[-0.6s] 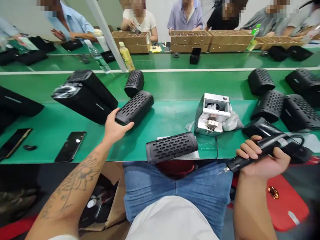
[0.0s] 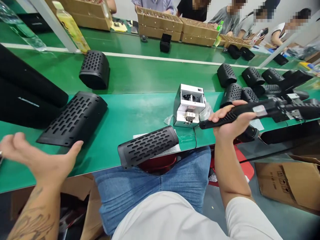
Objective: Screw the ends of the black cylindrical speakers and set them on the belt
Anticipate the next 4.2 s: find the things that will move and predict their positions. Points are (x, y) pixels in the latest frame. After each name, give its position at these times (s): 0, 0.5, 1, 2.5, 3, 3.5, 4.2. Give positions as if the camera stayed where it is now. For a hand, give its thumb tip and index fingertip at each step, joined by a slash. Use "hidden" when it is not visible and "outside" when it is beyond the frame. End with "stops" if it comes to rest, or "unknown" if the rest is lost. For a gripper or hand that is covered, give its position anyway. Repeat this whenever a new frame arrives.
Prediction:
black electric screwdriver: (240, 113) (211, 101) hidden hidden (87, 182) (192, 152) (212, 104)
black perforated speaker: (149, 146) (147, 143) (147, 144) (142, 149) (143, 149) (143, 149) (152, 150)
left hand: (84, 147)/(27, 125) (139, 160)/(130, 138) (143, 161)/(131, 136) (149, 161)/(135, 134) (150, 161)/(136, 134) (150, 167)/(127, 154) (151, 144)/(167, 153)
right hand: (253, 113)/(233, 104) (211, 98)/(203, 98) unknown

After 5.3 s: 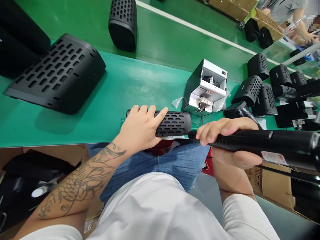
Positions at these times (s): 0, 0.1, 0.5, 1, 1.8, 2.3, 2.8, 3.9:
black electric screwdriver: (258, 145) (256, 138) (246, 142) (246, 142) (258, 139) (208, 153) hidden (264, 124)
left hand: (160, 134)/(165, 110) (160, 134)/(164, 110) (160, 133)/(165, 110) (161, 134)/(164, 110) (148, 141)/(137, 108) (149, 140)/(139, 108) (151, 141)/(140, 108) (130, 139)/(132, 104)
right hand: (246, 168)/(219, 132) (251, 158)/(220, 129) (233, 178)/(212, 135) (258, 170)/(216, 136) outside/(264, 118) (237, 195)/(179, 140) unknown

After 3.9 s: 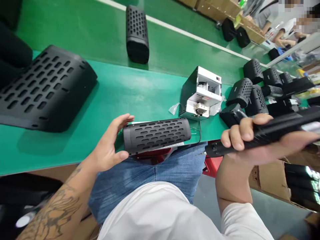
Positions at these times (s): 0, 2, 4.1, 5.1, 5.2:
black electric screwdriver: (265, 133) (152, 209) (234, 128) (214, 125) (215, 126)
black perforated speaker: (157, 135) (135, 154) (133, 133) (131, 10) (139, 31)
left hand: (129, 154)/(129, 116) (153, 154)/(138, 117) (111, 154)/(89, 117) (140, 54)/(109, 32) (157, 59)/(131, 37)

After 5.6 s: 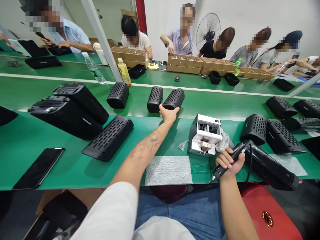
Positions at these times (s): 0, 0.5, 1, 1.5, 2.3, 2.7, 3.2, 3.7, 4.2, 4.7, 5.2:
black electric screwdriver: (229, 161) (240, 138) (243, 154) (242, 199) (232, 191) (228, 196) (233, 144) (220, 164) (194, 201) (201, 195) (232, 144)
black perforated speaker: (174, 100) (158, 162) (172, 170) (172, 170) (173, 171) (173, 172) (172, 172) (175, 170) stops
left hand: (177, 110)/(162, 103) (144, 180)/(139, 155) (156, 189)/(153, 157) (158, 189)/(154, 160) (158, 190)/(154, 160) (157, 188)/(154, 161) (157, 189)/(153, 163) (159, 191)/(154, 162) stops
right hand: (247, 155)/(232, 153) (235, 139)/(228, 134) (249, 155)/(234, 145) (251, 219)/(222, 185) (222, 201)/(211, 182) (216, 216)/(210, 190) (223, 137)/(223, 137) unknown

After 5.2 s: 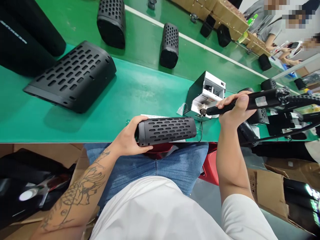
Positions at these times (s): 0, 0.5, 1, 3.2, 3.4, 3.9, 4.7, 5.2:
black electric screwdriver: (242, 103) (238, 150) hidden hidden (298, 116) (238, 102) (256, 143) (244, 141)
black perforated speaker: (166, 130) (169, 130) (168, 133) (164, 132) (158, 135) (159, 138) (166, 127) (166, 127)
left hand: (150, 146)/(147, 119) (153, 147)/(150, 118) (159, 155)/(159, 143) (153, 147)/(143, 128) (155, 157)/(140, 145) (151, 128)/(170, 132) (162, 136)/(165, 119) (162, 137)/(166, 119)
right hand: (244, 90)/(238, 97) (314, 170)/(268, 131) unknown

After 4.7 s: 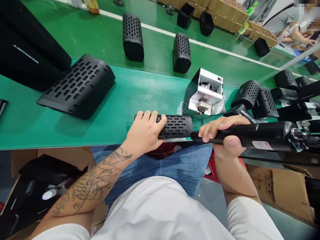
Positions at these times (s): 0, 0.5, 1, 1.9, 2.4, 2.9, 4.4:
black electric screwdriver: (245, 136) (234, 135) (237, 129) (223, 146) (200, 137) (197, 133) (155, 138)
left hand: (161, 136)/(163, 119) (161, 137)/(164, 119) (162, 138)/(164, 118) (153, 143)/(143, 113) (155, 144)/(144, 114) (155, 144)/(144, 113) (157, 143)/(147, 112)
right hand: (224, 141)/(220, 133) (209, 138)/(210, 136) (216, 129)/(217, 127) (216, 148)/(211, 135) (172, 138)/(179, 136) (161, 144)/(174, 138) (125, 150)/(137, 136)

